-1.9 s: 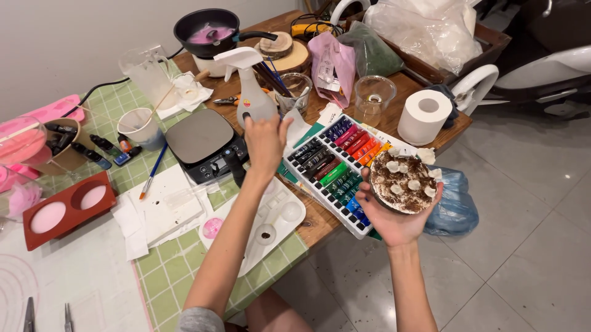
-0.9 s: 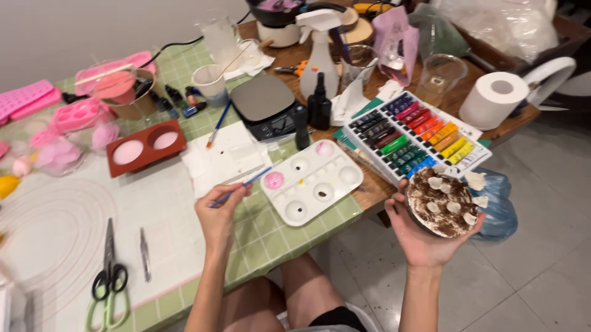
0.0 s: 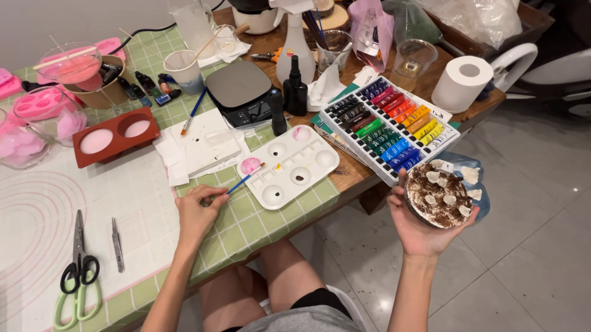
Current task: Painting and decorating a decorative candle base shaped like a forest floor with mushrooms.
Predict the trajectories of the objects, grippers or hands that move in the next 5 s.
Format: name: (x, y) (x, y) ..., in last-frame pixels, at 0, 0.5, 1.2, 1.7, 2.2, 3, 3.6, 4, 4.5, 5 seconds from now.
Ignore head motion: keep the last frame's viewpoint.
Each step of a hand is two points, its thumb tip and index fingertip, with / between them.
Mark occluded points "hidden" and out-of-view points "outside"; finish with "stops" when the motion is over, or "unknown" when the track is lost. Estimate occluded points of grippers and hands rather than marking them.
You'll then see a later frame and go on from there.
round forest-floor candle base with mushrooms: (439, 195) (432, 198) (448, 201) (455, 202) (448, 219) (427, 222) (416, 211) (391, 207) (348, 189) (325, 180)
dark green paint tube: (375, 135) (375, 135) (372, 133) (369, 132) (393, 195) (374, 210) (366, 198) (343, 200) (305, 191) (285, 186)
left hand: (228, 197)/(226, 192) (345, 140)/(350, 136) (382, 126)/(374, 124) (369, 110)/(370, 111) (391, 188)/(393, 180) (363, 217)/(359, 212) (349, 204)/(354, 223) (335, 207)/(330, 199) (296, 197)/(291, 189) (280, 191)/(276, 190)
right hand: (480, 206)/(428, 171) (478, 207)/(425, 171) (493, 210)/(441, 173) (500, 218)/(436, 171) (504, 241)/(435, 183) (468, 254)/(413, 187) (453, 238)/(401, 179) (435, 236)/(397, 176) (388, 212)/(353, 153) (365, 198)/(334, 147)

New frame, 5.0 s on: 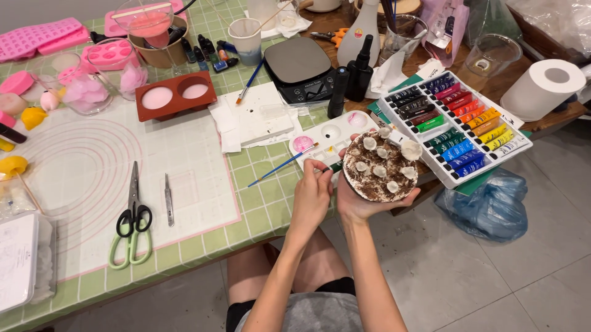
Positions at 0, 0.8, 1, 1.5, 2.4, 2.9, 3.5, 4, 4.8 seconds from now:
round forest-floor candle base with mushrooms: (380, 168) (375, 164) (375, 163) (384, 158) (407, 174) (414, 182) (406, 177) (410, 175) (420, 184)
dark green paint tube: (336, 167) (333, 165) (332, 166) (340, 163) (306, 143) (312, 160) (317, 152) (352, 181) (362, 177)
left hand: (329, 171)/(324, 170) (323, 171)/(321, 164) (314, 160)/(310, 156) (292, 173)/(276, 166) (307, 139)/(312, 146) (311, 159)/(309, 161) (317, 145)/(313, 142) (306, 158)/(306, 151) (341, 180)/(339, 176)
right hand: (422, 192)/(395, 135) (412, 188)/(393, 139) (412, 191)/(395, 138) (423, 166)/(371, 126) (450, 173)/(385, 141) (454, 182)/(394, 150) (449, 176)/(384, 144) (453, 186)/(396, 147) (462, 214)/(435, 151)

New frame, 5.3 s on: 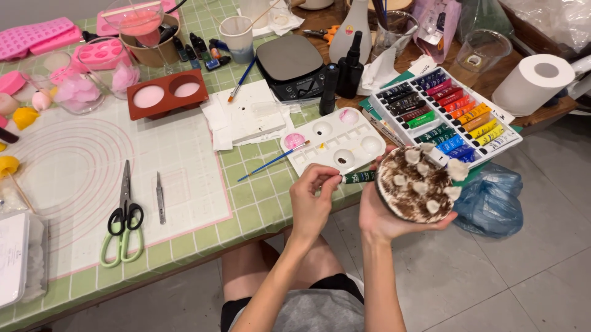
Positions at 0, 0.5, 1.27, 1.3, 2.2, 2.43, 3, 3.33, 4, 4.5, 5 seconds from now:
round forest-floor candle base with mushrooms: (416, 184) (418, 193) (421, 196) (421, 196) (429, 199) (428, 199) (425, 198) (424, 197) (422, 189) (467, 200) (481, 201)
dark green paint tube: (359, 177) (362, 180) (366, 184) (366, 184) (374, 183) (373, 184) (369, 185) (369, 186) (348, 174) (251, 148) (251, 148)
small black paint tube cap: hidden hidden hidden hidden (351, 179) (352, 180) hidden hidden hidden hidden (223, 165)
left hand: (337, 177)/(337, 172) (341, 180)/(340, 176) (344, 187)/(346, 180) (344, 187)/(347, 180) (360, 182)/(356, 170) (357, 181)/(357, 170) (350, 183)/(348, 174) (348, 187)/(350, 180) (323, 177)/(326, 169) (247, 152)/(241, 144) (422, 92)/(430, 90)
right hand: (460, 217)/(435, 152) (460, 231)/(438, 159) (463, 233)/(440, 163) (463, 233)/(439, 163) (466, 240)/(449, 173) (465, 239)/(449, 173) (463, 237)/(445, 171) (463, 235)/(445, 170) (468, 216)/(431, 155) (516, 223)/(470, 166) (533, 218)/(481, 173)

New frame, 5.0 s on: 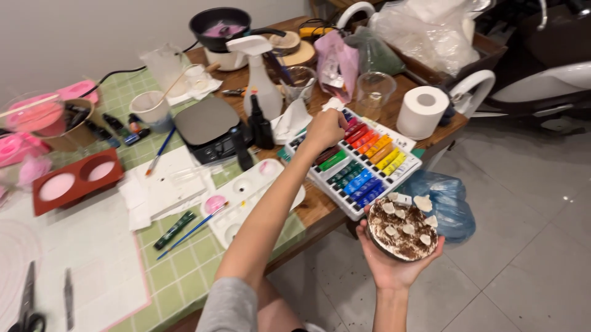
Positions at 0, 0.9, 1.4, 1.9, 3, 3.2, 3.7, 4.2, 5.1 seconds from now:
round forest-floor candle base with mushrooms: (403, 229) (418, 214) (418, 210) (416, 210) (413, 208) stops
dark red paint tube: (355, 130) (349, 127) (342, 115) (343, 115) (343, 116) (343, 116) (341, 118) (343, 110) (351, 126)
left hand: (338, 132)/(344, 129) (357, 129)/(350, 125) (345, 101)/(348, 115) (346, 103)/(346, 116) (349, 103)/(343, 119) (349, 103)/(342, 119) (345, 101)/(346, 121) (349, 118)/(339, 103) (356, 136)/(348, 131)
right hand: (446, 238)/(397, 201) (458, 220)/(410, 188) (456, 214)/(411, 186) (454, 213)/(409, 184) stops

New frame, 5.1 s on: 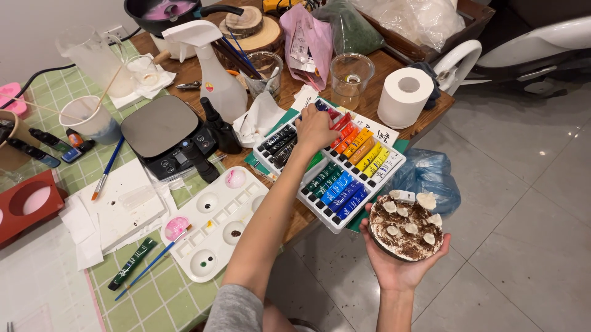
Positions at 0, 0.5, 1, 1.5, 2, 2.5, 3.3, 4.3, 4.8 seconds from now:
round forest-floor candle base with mushrooms: (405, 228) (406, 228) (404, 228) (404, 226) (409, 231) (379, 256) (353, 289) (313, 243) (309, 243)
dark red paint tube: (331, 128) (337, 139) (337, 139) (337, 139) (344, 144) (322, 254) (295, 281) (263, 252) (260, 252)
bright red paint tube: (342, 123) (322, 110) (325, 117) (334, 126) (339, 138) stops
small black paint tube cap: hidden (316, 141) (316, 141) hidden hidden hidden (291, 277) (255, 254) (253, 253)
left hand: (338, 137)/(329, 131) (318, 116)/(331, 114) (315, 112)/(329, 111) (335, 127)/(329, 120) (326, 152)/(328, 141) (313, 270)/(315, 254) (282, 283)/(283, 280) (252, 265)/(250, 255) (253, 259)/(244, 255)
right hand: (452, 235)/(402, 196) (452, 236)/(404, 196) (451, 234)/(402, 196) (451, 233)/(403, 194) (458, 245)/(409, 197) (428, 273)/(377, 219) (405, 323)/(349, 248) (358, 264)/(317, 204) (353, 264)/(317, 203)

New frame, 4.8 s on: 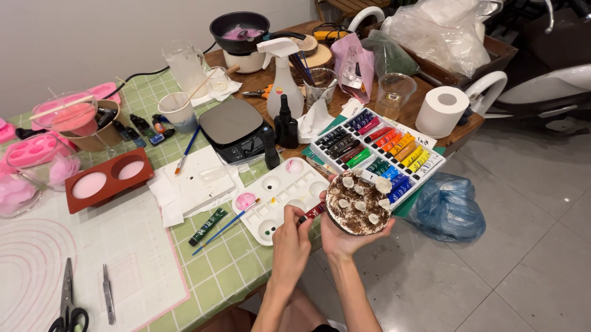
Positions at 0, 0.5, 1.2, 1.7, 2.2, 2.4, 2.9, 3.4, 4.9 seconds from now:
round forest-floor candle base with mushrooms: (358, 204) (350, 203) (339, 200) (362, 190) (350, 187) (359, 188) (351, 171) (369, 215) (388, 204)
dark red paint tube: (315, 211) (307, 213) (295, 209) (316, 198) (312, 199) (314, 200) (312, 183) (314, 168) (336, 203)
small black paint tube cap: (302, 219) hidden hidden hidden hidden hidden hidden (250, 231) (255, 230)
left hand: (307, 219)/(299, 214) (289, 210)/(291, 222) (279, 209)/(282, 217) (257, 225)/(245, 238) (311, 201)/(304, 202) (312, 194)/(311, 198) (315, 187)/(315, 181) (321, 168)/(316, 170) (250, 242)/(249, 229)
right hand: (397, 219)/(366, 174) (390, 217)/(354, 172) (379, 217)/(346, 170) (401, 205)/(362, 157) (389, 193)/(344, 156) (399, 199)/(353, 157) (391, 173)/(343, 142) (409, 220)/(354, 193) (424, 230)/(401, 177)

